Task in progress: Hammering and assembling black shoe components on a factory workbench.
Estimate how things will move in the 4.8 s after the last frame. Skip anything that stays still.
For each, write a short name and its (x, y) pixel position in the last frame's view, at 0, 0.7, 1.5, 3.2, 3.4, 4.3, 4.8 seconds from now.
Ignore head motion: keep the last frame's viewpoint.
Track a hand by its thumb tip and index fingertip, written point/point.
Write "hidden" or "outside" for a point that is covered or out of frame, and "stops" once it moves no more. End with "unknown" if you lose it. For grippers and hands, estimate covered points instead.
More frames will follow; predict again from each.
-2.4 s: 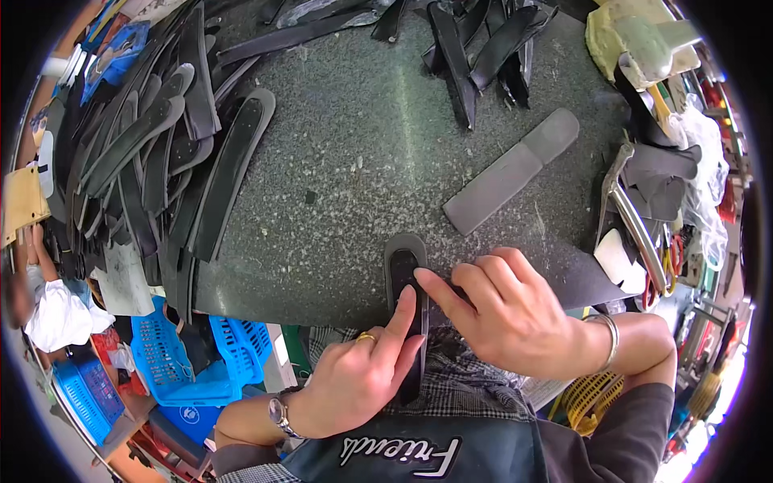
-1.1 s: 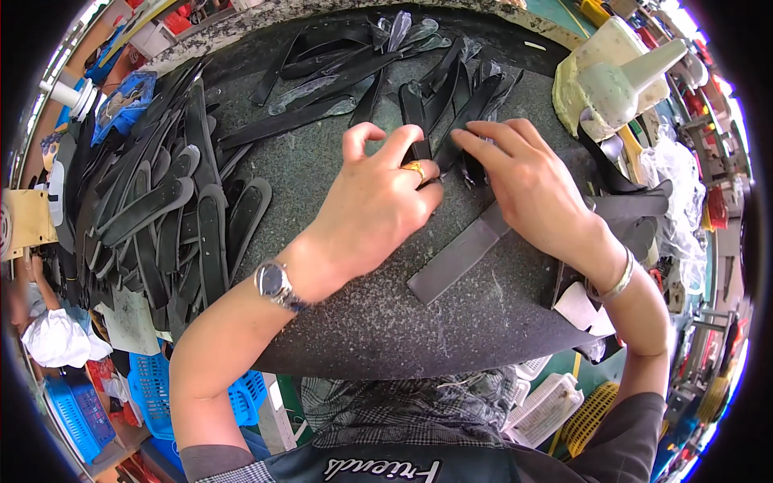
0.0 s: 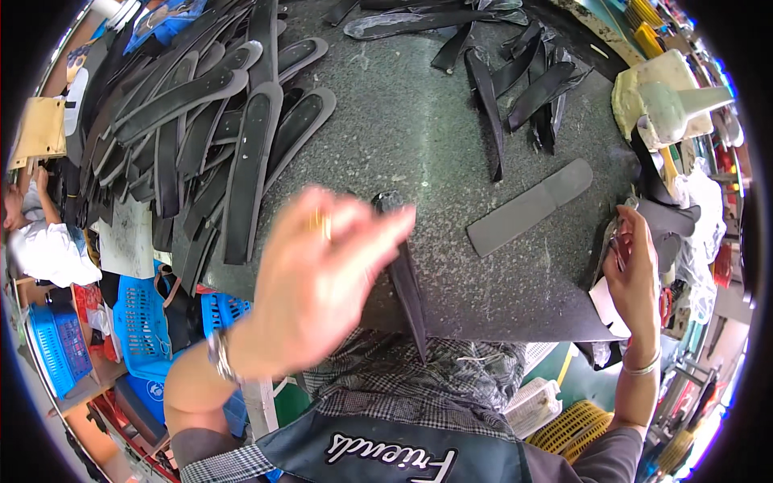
metal cobbler's hammer: (611, 239) (458, 324) (459, 365) (449, 327) (450, 308) (423, 329) (442, 315)
black leather strip with folded edges: (405, 275) (382, 297) (434, 278) (425, 275) (425, 263) (423, 273) (412, 268)
left hand: (377, 255)/(409, 215) (362, 300)/(359, 276) (369, 299)/(376, 285) (353, 324)/(351, 302) (351, 325)/(350, 306) (341, 323)/(351, 306) (350, 320)/(350, 302)
right hand: (616, 254)/(620, 210) (470, 340)/(434, 278) (463, 359)/(457, 319) (441, 324)/(443, 306) (447, 316)/(438, 297) (414, 315)/(418, 303) (426, 320)/(440, 304)

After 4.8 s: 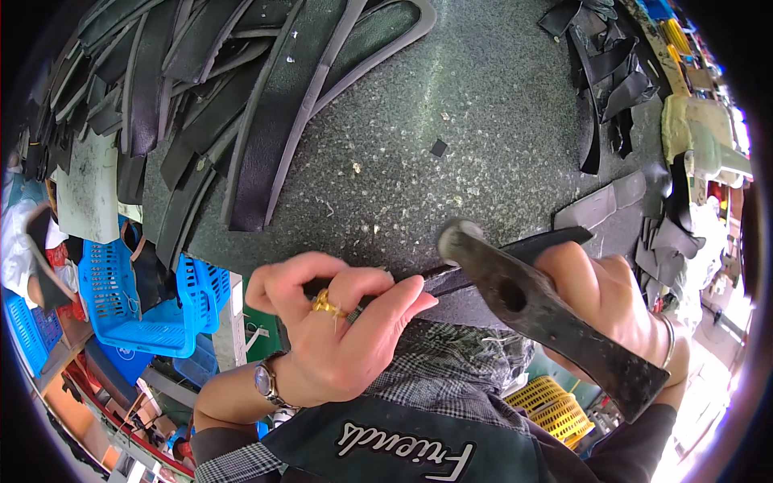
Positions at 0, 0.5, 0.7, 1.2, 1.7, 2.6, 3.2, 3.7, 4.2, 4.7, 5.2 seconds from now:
metal cobbler's hammer: (543, 314) (542, 335) (547, 333) (542, 340) (542, 342) (539, 334) (544, 333) (527, 338) (545, 315) (541, 312) (518, 343)
black leather strip with folded edges: (513, 252) (518, 280) (523, 269) (517, 281) (518, 288) (514, 285) (455, 287) (446, 290) (453, 281) (445, 277) (440, 291)
left hand: (402, 298)/(419, 280) (421, 285)/(426, 256) (415, 286)/(430, 267) (419, 270)/(426, 260) (417, 285)/(432, 263) (405, 283)/(427, 273) (397, 293)/(428, 283) (403, 295)/(420, 276) (404, 298)/(427, 287) (391, 305)/(414, 298) (394, 330)/(409, 329)
right hand: (515, 313)/(541, 301) (519, 322)/(556, 315) (524, 323)/(557, 313) (531, 331)/(552, 320) (530, 319)/(560, 317) (535, 317)/(555, 308) (542, 310)/(559, 302) (526, 295)/(557, 294) (539, 302)/(557, 288) (526, 306)/(544, 284) (532, 301)/(546, 291)

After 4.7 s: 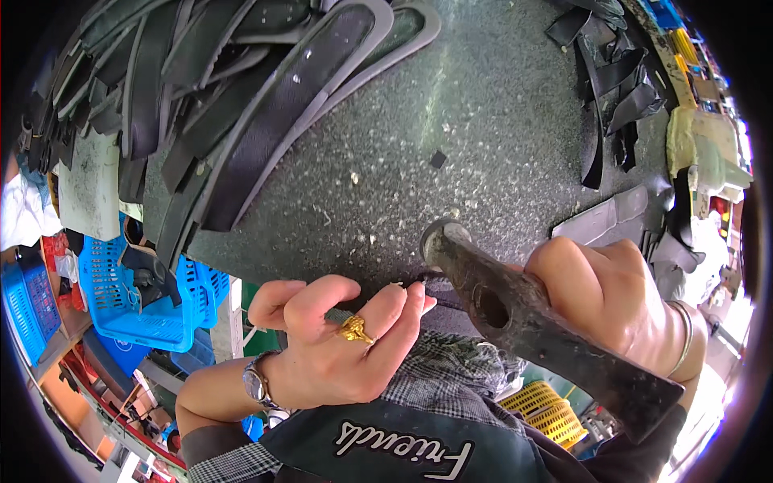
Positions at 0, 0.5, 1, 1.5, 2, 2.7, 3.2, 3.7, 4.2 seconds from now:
metal cobbler's hammer: (531, 326) (507, 356) (527, 364) (512, 370) (522, 378) (501, 379) (489, 374) (495, 380) (476, 386)
black leather strip with folded edges: (440, 285) (434, 299) (427, 287) (504, 304) (515, 307) (498, 296) (479, 308) (494, 305) (492, 287)
left hand: (386, 311)/(408, 306) (387, 335)/(401, 336) (402, 331)/(421, 317) (398, 287)/(405, 286) (411, 300)/(418, 288) (400, 287)/(406, 278) (395, 274)/(404, 265) (389, 298)/(392, 296) (338, 207)/(342, 207)
right hand: (518, 319)/(536, 300) (524, 315)/(537, 307) (518, 326)/(554, 328) (528, 339)/(545, 346) (530, 348)/(551, 356) (515, 346)/(537, 356) (504, 340)/(527, 350) (514, 344)/(535, 354) (500, 354)/(519, 365)

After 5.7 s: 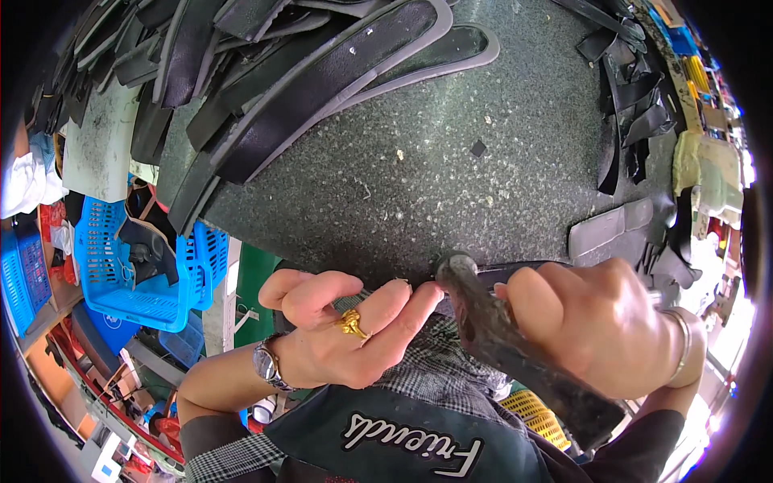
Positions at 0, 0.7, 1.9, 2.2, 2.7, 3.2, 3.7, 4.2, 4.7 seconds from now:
metal cobbler's hammer: (513, 348) (525, 341) (549, 332) (541, 336) (557, 319) (553, 312) (616, 282) (526, 307) (582, 311)
black leather strip with folded edges: (501, 274) (507, 276) (479, 317) (480, 322) (468, 310) (477, 325) (339, 220) (394, 340) (416, 304)
left hand: (383, 308)/(423, 298) (413, 303)/(423, 287) (437, 281)/(459, 268) (448, 268)/(457, 274) (434, 294)/(454, 278) (435, 321)/(453, 310) (395, 247)/(380, 238) (390, 360)/(343, 372) (425, 327)/(440, 286)
right hand: (511, 309)/(546, 315) (521, 323)/(537, 313) (538, 316)/(563, 315) (528, 322)/(556, 317) (555, 312)/(559, 296) (540, 312)/(547, 297) (584, 292)/(591, 283) (516, 304)/(535, 282) (568, 310)/(585, 301)

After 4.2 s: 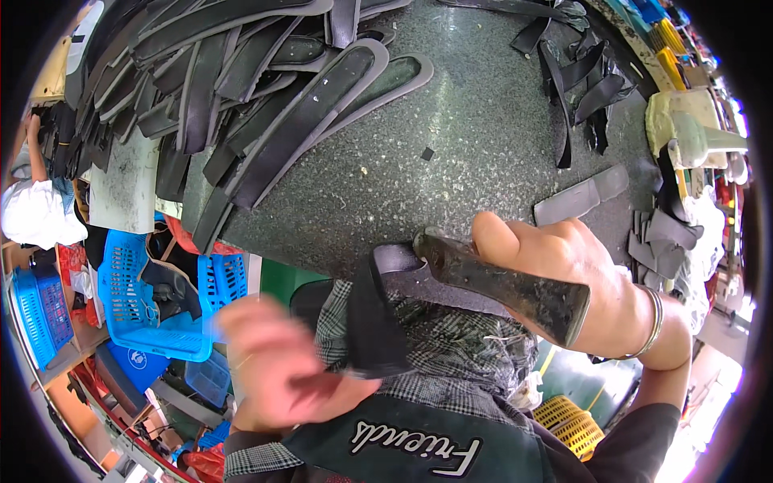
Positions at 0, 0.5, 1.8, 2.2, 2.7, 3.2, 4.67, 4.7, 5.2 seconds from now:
metal cobbler's hammer: (498, 281) (562, 281) (631, 272) (578, 314) (550, 313) (547, 327) (601, 198) (604, 197) (609, 201)
black leather strip with folded edges: (372, 312) (403, 297) (491, 300) (480, 293) (472, 282) (512, 278) (561, 197) (561, 197) (551, 206)
left hand: (377, 337)/(335, 345) (419, 319)/(422, 276) (462, 319)/(474, 282) (469, 337)/(458, 317) (454, 243)/(469, 220) (449, 266)/(456, 248) (444, 268)/(455, 245) (446, 263)/(457, 241) (544, 161)/(546, 125)
right hand: (491, 282)/(499, 256) (549, 284)/(561, 271) (604, 276)/(613, 274) (560, 307)/(582, 298) (555, 308)/(565, 298) (545, 323)/(559, 310) (605, 224)/(617, 201) (607, 221)/(620, 198) (617, 223)/(630, 193)

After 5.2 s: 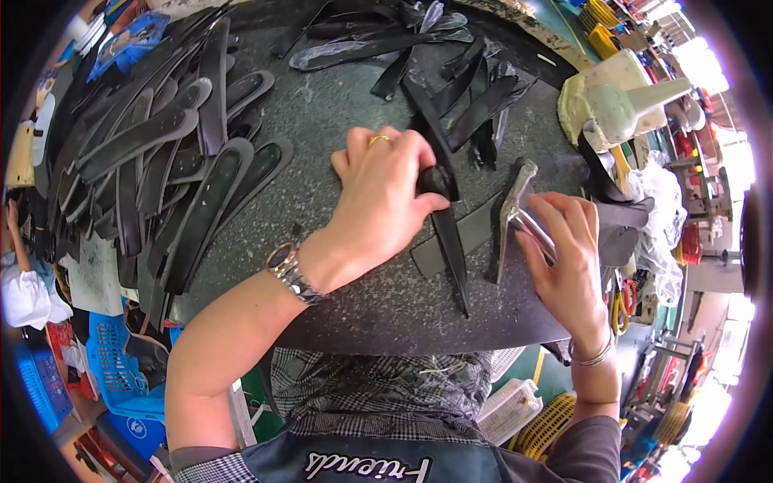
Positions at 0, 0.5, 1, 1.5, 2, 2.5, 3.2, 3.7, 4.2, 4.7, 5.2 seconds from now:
metal cobbler's hammer: (510, 215) (510, 211) (510, 211) (510, 211) (510, 211) (510, 211) (510, 211) (575, 231) (561, 189) (459, 393) (426, 352)
black leather strip with folded edges: (449, 238) (422, 273) (411, 332) (390, 333) (392, 342) (363, 334) (359, 342) (377, 323) (390, 324) (377, 307) (348, 322)
flat grey rounded strip: (475, 229) (475, 229) (475, 229) (475, 229) (475, 229) (475, 229) (475, 229) (461, 279) (352, 371) hidden hidden
left hand: (430, 197)/(418, 163) (427, 287)/(420, 264) (389, 317)/(389, 294) (377, 320)/(380, 296) (357, 319)/(348, 309) (330, 326)/(314, 310) (310, 312)/(303, 295) (307, 318)/(300, 315) (313, 316)/(310, 309) (306, 305)/(300, 305) (307, 308)/(305, 309)
right hand: (527, 233)/(532, 200) (447, 282)/(452, 254) (417, 301)/(408, 282) (396, 291)/(400, 279) (371, 308)/(376, 296) (346, 303)/(341, 282) (459, 251)/(436, 229) (527, 259)/(527, 234) (497, 239)/(502, 196) (416, 423)/(436, 370) (404, 353)/(417, 339)

